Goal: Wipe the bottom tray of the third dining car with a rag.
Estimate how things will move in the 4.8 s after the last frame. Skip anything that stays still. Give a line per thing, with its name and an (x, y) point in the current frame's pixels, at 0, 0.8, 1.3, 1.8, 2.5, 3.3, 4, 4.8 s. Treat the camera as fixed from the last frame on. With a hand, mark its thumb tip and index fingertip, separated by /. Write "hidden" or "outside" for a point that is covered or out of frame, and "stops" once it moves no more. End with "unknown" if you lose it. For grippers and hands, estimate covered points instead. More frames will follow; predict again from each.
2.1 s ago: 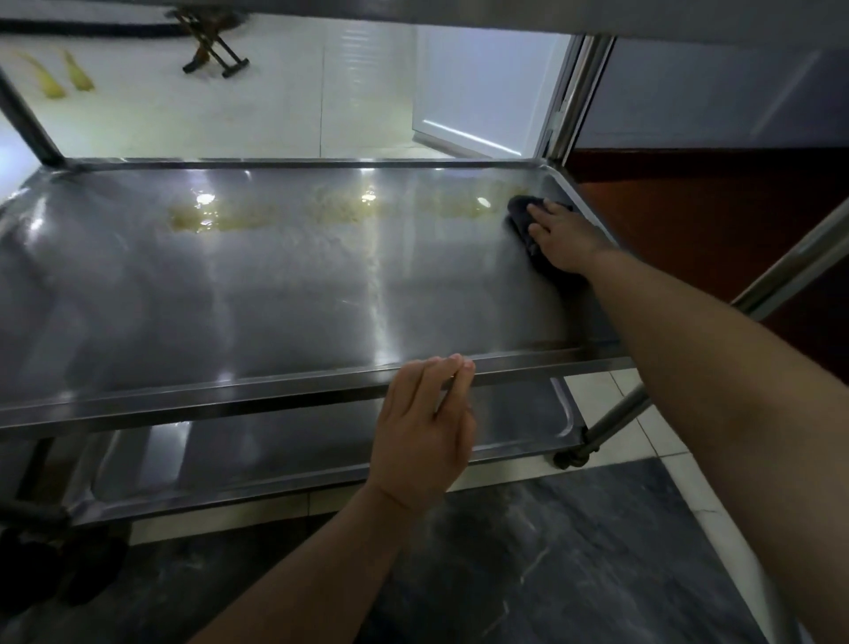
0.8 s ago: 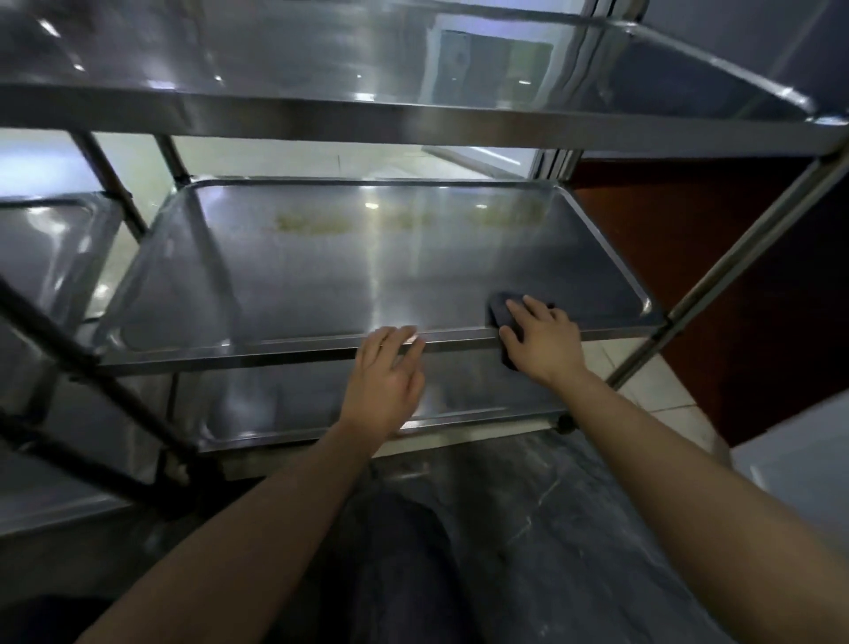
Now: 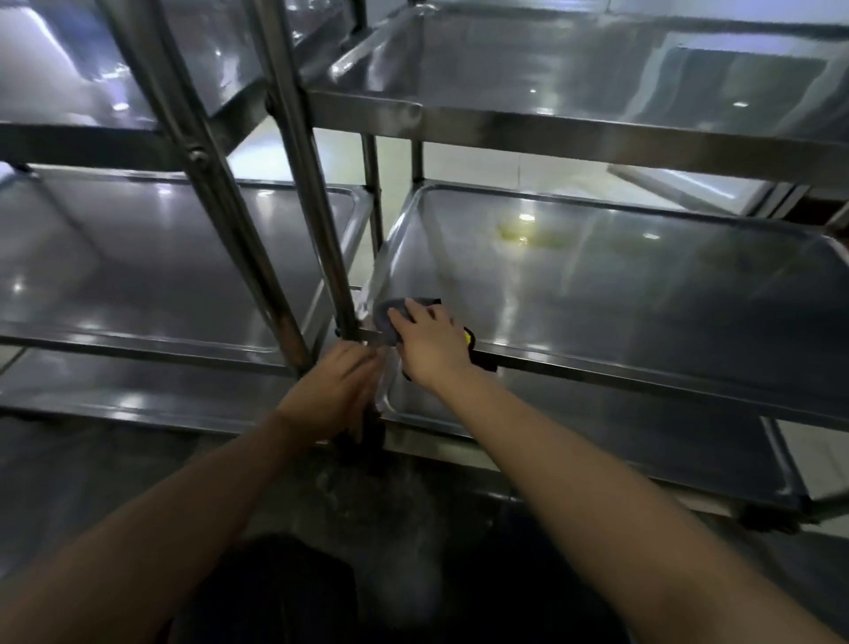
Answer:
dark gray rag: (406, 323) (449, 413) (409, 401) (413, 346) (422, 396) (449, 346) (460, 413) (500, 351)
left hand: (379, 375)/(382, 360) (398, 460)/(398, 443) (398, 449)/(397, 423) (396, 440)/(396, 419) (397, 438)/(394, 416) (408, 443)/(409, 427) (430, 457)/(433, 435) (445, 447)/(451, 427)
right hand: (402, 344)/(395, 308) (448, 441)/(442, 408) (403, 412)/(404, 394) (401, 353)/(407, 334) (415, 407)/(418, 382) (437, 351)/(446, 334) (452, 423)/(460, 401) (490, 352)/(498, 338)

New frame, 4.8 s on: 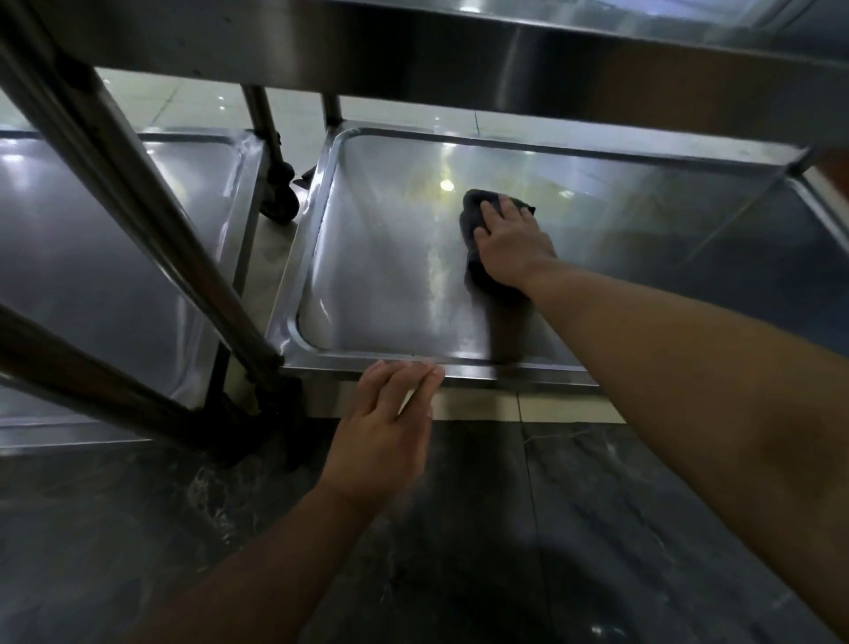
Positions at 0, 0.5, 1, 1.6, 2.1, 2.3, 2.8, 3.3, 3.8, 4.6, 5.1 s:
dark gray rag: (492, 223) (519, 318) (545, 265) (573, 258) (603, 314) (617, 315) (618, 232) (678, 287) (734, 335) (709, 246) (774, 336)
left hand: (422, 402)/(429, 364) (451, 397)/(443, 361) (513, 396)/(512, 357) (515, 400)/(516, 356) (570, 410)/(575, 368) (569, 407)/(575, 369) (603, 403)/(600, 363) (667, 396)/(652, 359) (723, 428)/(693, 395) (706, 409)/(690, 373) (766, 437)/(758, 392)
right hand: (478, 225)/(485, 203) (519, 332)/(510, 299) (537, 269)/(538, 241) (567, 267)/(567, 239) (602, 330)/(600, 293) (615, 329)/(615, 293) (612, 241)/(610, 215) (670, 303)/(660, 265) (736, 347)/(719, 307) (707, 255)/(699, 230) (783, 348)/(765, 310)

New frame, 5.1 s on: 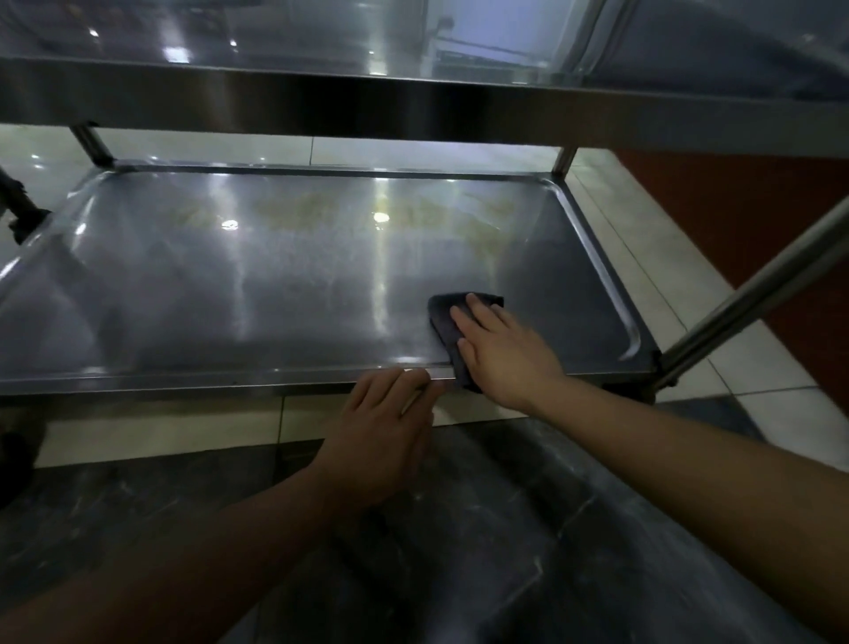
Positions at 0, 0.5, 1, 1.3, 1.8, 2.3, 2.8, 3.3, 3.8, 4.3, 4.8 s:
dark gray rag: (463, 325) (463, 257) (490, 257) (505, 320) (524, 267) (537, 249) (570, 311) (552, 242) (579, 293) (504, 350) (301, 374)
left hand: (428, 424)/(433, 381) (432, 406)/(437, 372) (434, 406)/(437, 372) (471, 403)/(476, 362) (491, 395)/(488, 362) (486, 397)/(487, 361) (479, 403)/(485, 365) (483, 403)/(485, 364) (477, 406)/(484, 365) (437, 426)/(448, 387) (193, 471)/(225, 401)
right hand: (464, 335)/(459, 302) (457, 263)/(455, 240) (485, 267)/(483, 244) (507, 333)/(501, 302) (515, 275)/(519, 251) (528, 256)/(533, 237) (569, 317)/(568, 288) (547, 245)/(548, 239) (569, 303)/(576, 277) (491, 387)/(502, 332) (332, 424)/(310, 392)

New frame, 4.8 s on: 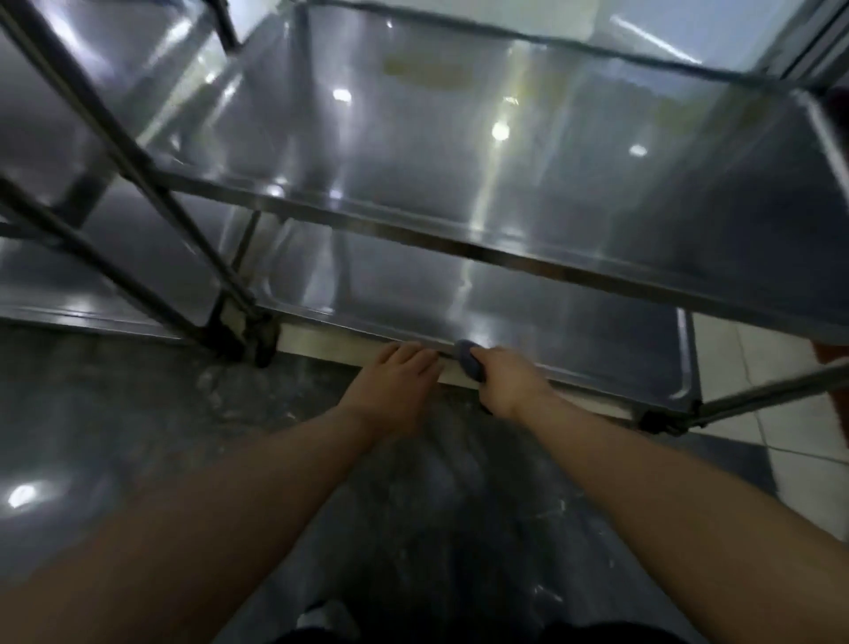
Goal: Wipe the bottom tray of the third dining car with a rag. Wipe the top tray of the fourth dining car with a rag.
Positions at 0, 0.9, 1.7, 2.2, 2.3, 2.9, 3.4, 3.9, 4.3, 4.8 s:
dark gray rag: (472, 360) hidden hidden outside outside outside outside outside outside outside

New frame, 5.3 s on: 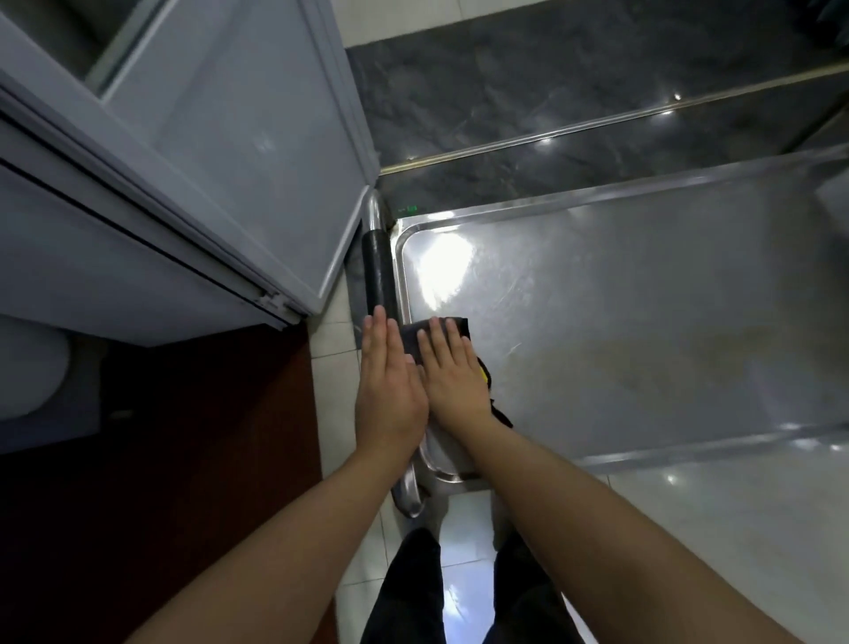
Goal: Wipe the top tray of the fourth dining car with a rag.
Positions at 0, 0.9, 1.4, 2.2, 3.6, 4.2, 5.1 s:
dark gray rag: (436, 348) (474, 375) (499, 374) (516, 342) (564, 326) (595, 426) (636, 316)
left hand: (408, 354)/(386, 315) (412, 366)/(386, 327) (408, 367)/(386, 328) (415, 367)/(397, 332) (533, 489)/(527, 449) (560, 504)/(553, 467) (589, 510)/(575, 478)
right hand: (421, 367)/(431, 329) (459, 394)/(465, 355) (481, 392)/(486, 350) (502, 361)/(503, 318) (554, 345)/(554, 303) (595, 454)/(586, 410) (630, 340)/(627, 298)

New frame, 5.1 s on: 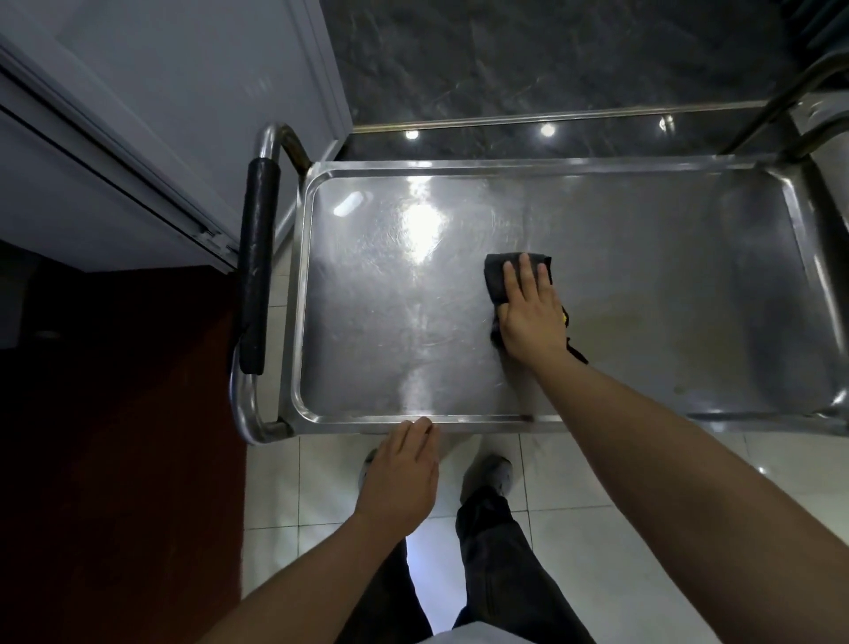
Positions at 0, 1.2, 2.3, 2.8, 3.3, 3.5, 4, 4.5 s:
dark gray rag: (517, 284) (569, 278) (589, 294) (614, 339) (631, 382) (637, 339) (667, 312) (702, 372)
left hand: (432, 456)/(432, 429) (498, 430)/(493, 427) (564, 441)/(562, 423) (566, 444)/(565, 427) (562, 448)/(558, 439) (568, 438)/(562, 433) (596, 434)/(590, 435) (665, 436)/(655, 426)
right hand: (508, 306)/(513, 266) (556, 291)/(561, 259) (575, 307)/(581, 271) (599, 356)/(609, 317) (618, 412)/(632, 364) (623, 353)/(631, 315) (652, 328)/(658, 291) (691, 390)/(701, 353)

